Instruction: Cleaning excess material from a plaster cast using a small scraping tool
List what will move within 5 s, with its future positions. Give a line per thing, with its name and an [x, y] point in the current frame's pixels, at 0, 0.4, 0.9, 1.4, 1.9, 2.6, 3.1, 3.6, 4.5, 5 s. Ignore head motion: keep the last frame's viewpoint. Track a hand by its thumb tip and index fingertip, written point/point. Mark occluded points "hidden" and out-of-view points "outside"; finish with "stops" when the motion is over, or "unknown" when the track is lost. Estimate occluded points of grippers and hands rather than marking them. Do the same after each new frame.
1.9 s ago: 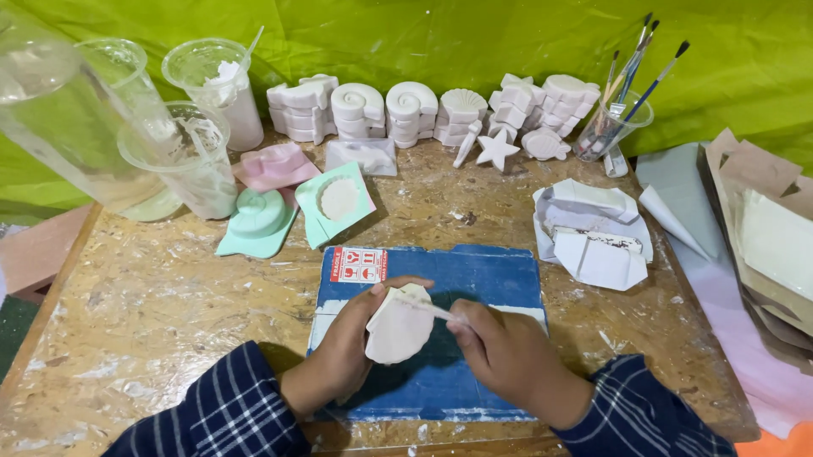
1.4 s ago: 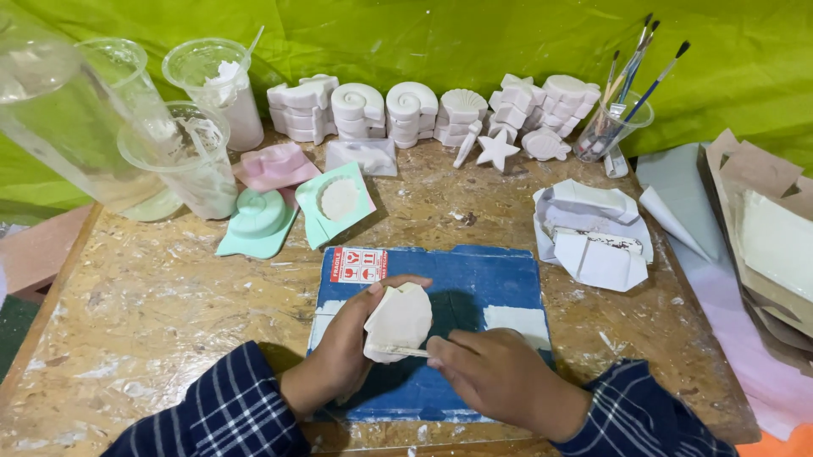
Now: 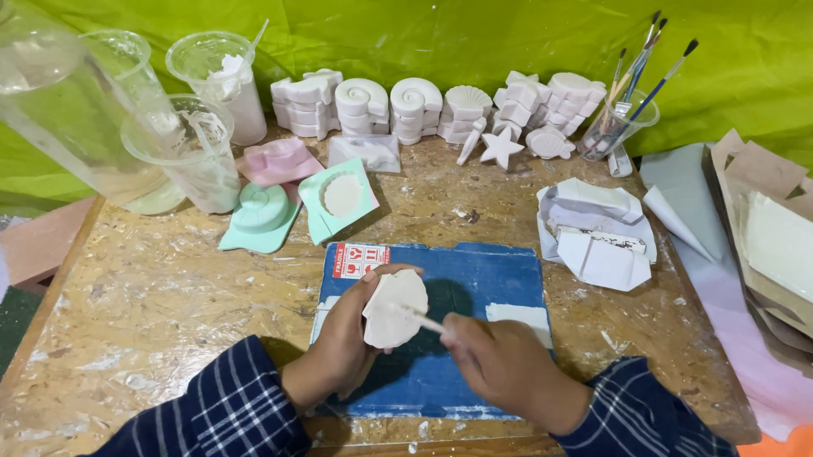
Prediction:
white shell-shaped plaster cast: [395, 310] [402, 316] [406, 320] [409, 319] [403, 310] [400, 301] [400, 306] [399, 305] [398, 307] [399, 313]
small plaster-coated scraping stick: [426, 321] [414, 351] [425, 328] [439, 313] [435, 304] [417, 336] [425, 331] [445, 296] [453, 286] [445, 309]
right hand: [450, 347]/[447, 335] [438, 363]/[439, 352] [446, 350]/[444, 335] [453, 336]/[452, 315] [453, 325]/[453, 314] [440, 349]/[443, 344] [439, 348]/[445, 351] [460, 316]/[462, 307] [466, 306]/[466, 304] [458, 330]/[460, 313]

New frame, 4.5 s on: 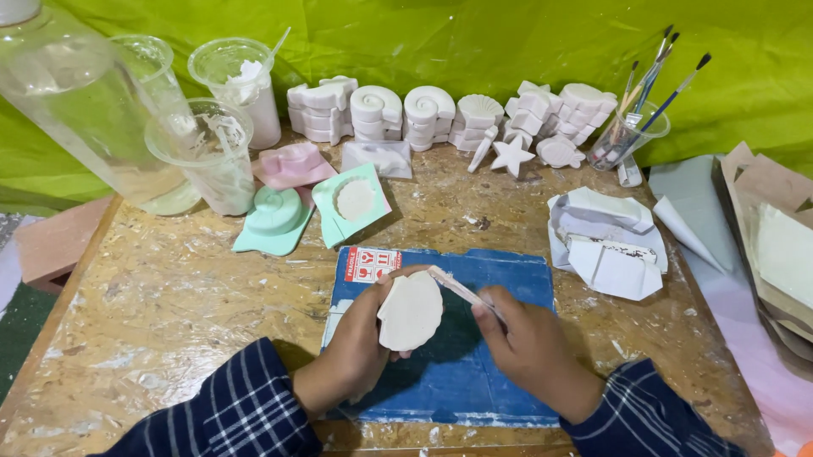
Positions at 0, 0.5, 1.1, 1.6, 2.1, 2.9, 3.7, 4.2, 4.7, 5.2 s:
white shell-shaped plaster cast: [410, 311] [412, 317] [413, 314] [418, 322] [422, 325] [421, 324] [417, 320] [416, 316] [412, 314] [408, 313]
small plaster-coated scraping stick: [464, 292] [457, 314] [444, 326] [454, 310] [432, 340] [431, 337] [454, 312] [436, 330] [443, 325] [456, 305]
left hand: [383, 275]/[432, 272] [389, 279]/[440, 276] [389, 278]/[439, 277] [394, 282]/[443, 280] [397, 287]/[445, 284] [398, 286]/[445, 283] [393, 282]/[441, 278] [389, 280]/[440, 277] [386, 276]/[436, 274] [382, 274]/[434, 272]
right hand: [477, 311]/[477, 310] [469, 336]/[471, 319] [463, 348]/[463, 340] [469, 329]/[471, 316] [456, 357]/[456, 350] [451, 357]/[453, 344] [465, 330]/[467, 328] [456, 348]/[455, 339] [462, 346]/[463, 337] [473, 327]/[477, 322]

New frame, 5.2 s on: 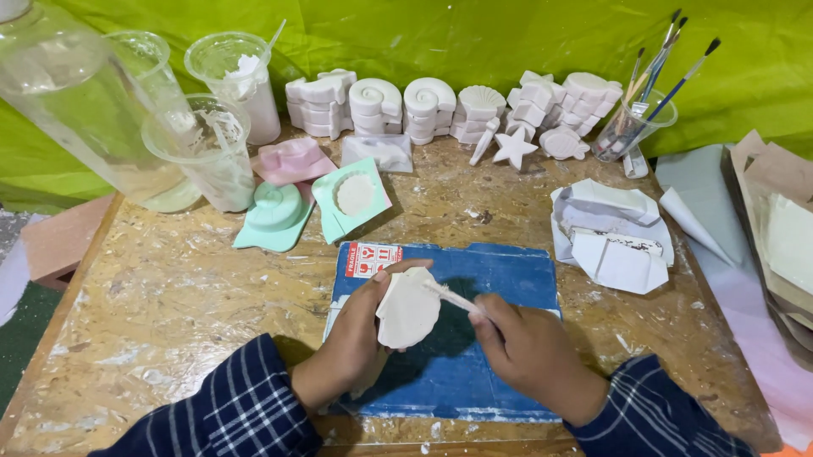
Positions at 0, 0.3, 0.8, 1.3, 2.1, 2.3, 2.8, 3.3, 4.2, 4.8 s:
white shell-shaped plaster cast: [408, 308] [405, 306] [404, 304] [400, 301] [404, 304] [406, 306] [409, 310] [412, 310] [417, 316] [422, 320]
small plaster-coated scraping stick: [457, 300] [453, 306] [434, 341] [444, 315] [449, 308] [431, 343] [454, 305] [430, 343] stops
left hand: [381, 270]/[434, 267] [376, 270]/[433, 264] [375, 267]/[428, 265] [373, 267]/[427, 262] [373, 269]/[427, 262] [376, 271]/[432, 268] [382, 273]/[435, 270] [382, 272]/[439, 275] [386, 277]/[439, 276] [397, 282]/[446, 280]
right hand: [474, 322]/[478, 317] [473, 326]/[475, 317] [458, 352]/[461, 347] [468, 337]/[469, 331] [470, 329]/[471, 321] [453, 353]/[458, 347] [471, 328]/[473, 314] [453, 360]/[459, 354] stops

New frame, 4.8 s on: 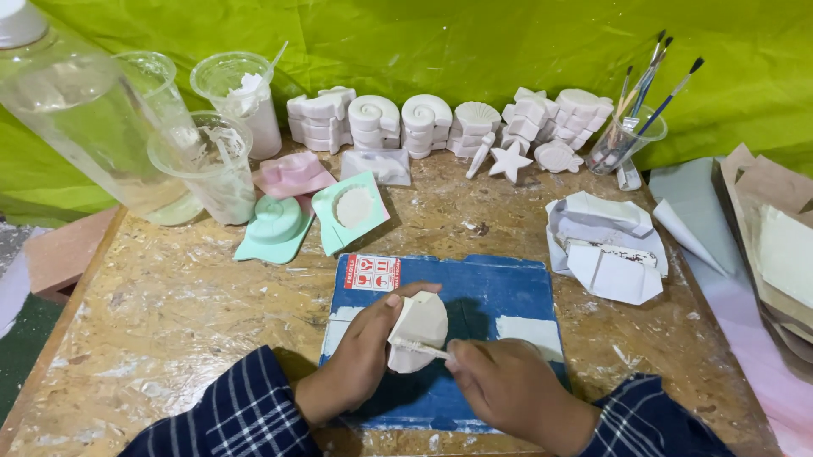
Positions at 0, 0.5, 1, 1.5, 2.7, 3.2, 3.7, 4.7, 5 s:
white shell-shaped plaster cast: [418, 331] [417, 331] [414, 328] [417, 329] [416, 326] [410, 321] [408, 318] [398, 308] [400, 311]
small plaster-coated scraping stick: [428, 349] [440, 332] [449, 319] [427, 346] [437, 334] [440, 327] [439, 329] [447, 319] [444, 324]
left hand: [393, 294]/[442, 292] [392, 292]/[440, 288] [388, 290]/[436, 285] [392, 291]/[438, 289] [391, 290]/[438, 287] [382, 285]/[433, 283] [382, 282]/[432, 280] [370, 275]/[422, 271] [369, 277]/[422, 272]
right hand: [451, 367]/[458, 362] [459, 356]/[460, 348] [461, 338]/[467, 339] [449, 365]/[457, 362] [454, 355]/[455, 342] [458, 350]/[460, 344] [456, 348]/[457, 343] [463, 341]/[467, 339] [460, 345]/[464, 341]

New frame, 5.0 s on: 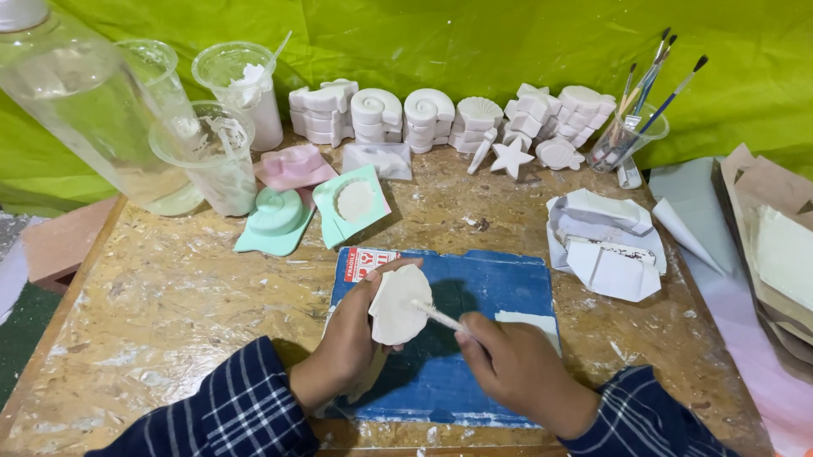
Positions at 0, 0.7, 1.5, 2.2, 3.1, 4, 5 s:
white shell-shaped plaster cast: [401, 305] [408, 317] [405, 317] [402, 318] [403, 321] [412, 290] [407, 270]
small plaster-coated scraping stick: [445, 319] [428, 356] [445, 327] [432, 356] [435, 357] [489, 271] [483, 287]
left hand: [372, 271]/[424, 267] [386, 277]/[435, 277] [386, 273]/[440, 278] [385, 273]/[437, 284] [387, 274]/[439, 291] [392, 278]/[407, 268] [390, 279]/[406, 254]
right hand: [460, 340]/[464, 336] [452, 373]/[454, 366] [470, 349]/[465, 338] [455, 367]/[460, 360] [456, 368]/[458, 357] [501, 298]/[496, 282] [500, 309]/[494, 305]

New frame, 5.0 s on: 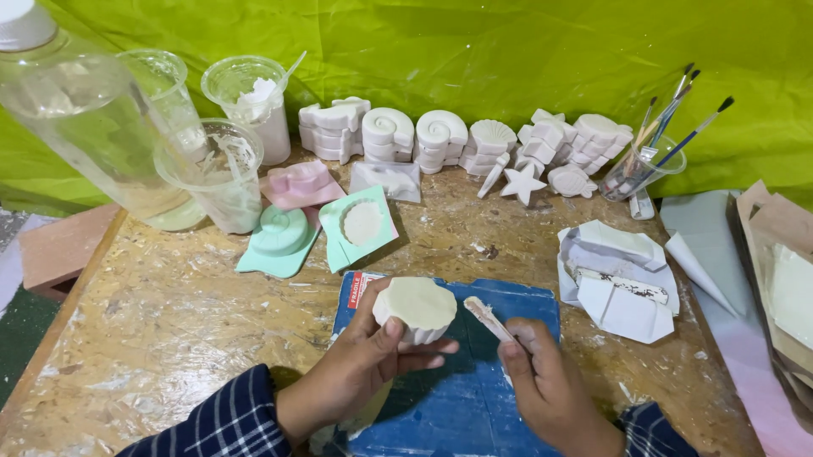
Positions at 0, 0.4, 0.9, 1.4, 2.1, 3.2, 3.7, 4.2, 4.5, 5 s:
white shell-shaped plaster cast: [415, 308] [427, 322] [433, 331] [432, 331] [427, 333] stops
small plaster-coated scraping stick: [490, 321] [480, 333] [479, 349] [480, 348] [469, 363] [466, 356] [466, 356] [461, 375] [458, 375] [472, 344]
left hand: [398, 321]/[414, 289] [410, 336]/[421, 290] [416, 352]/[435, 302] [415, 349]/[434, 300] [432, 386]/[411, 315] [438, 391]/[404, 316] stops
right hand: [508, 346]/[500, 340] [492, 354]/[492, 339] [492, 369]/[492, 351] [490, 371]/[490, 350] [484, 384]/[481, 361] [482, 378]/[476, 365] [477, 373]/[475, 358] [475, 395]/[470, 373] [474, 397]/[471, 373] [488, 368]/[488, 352]

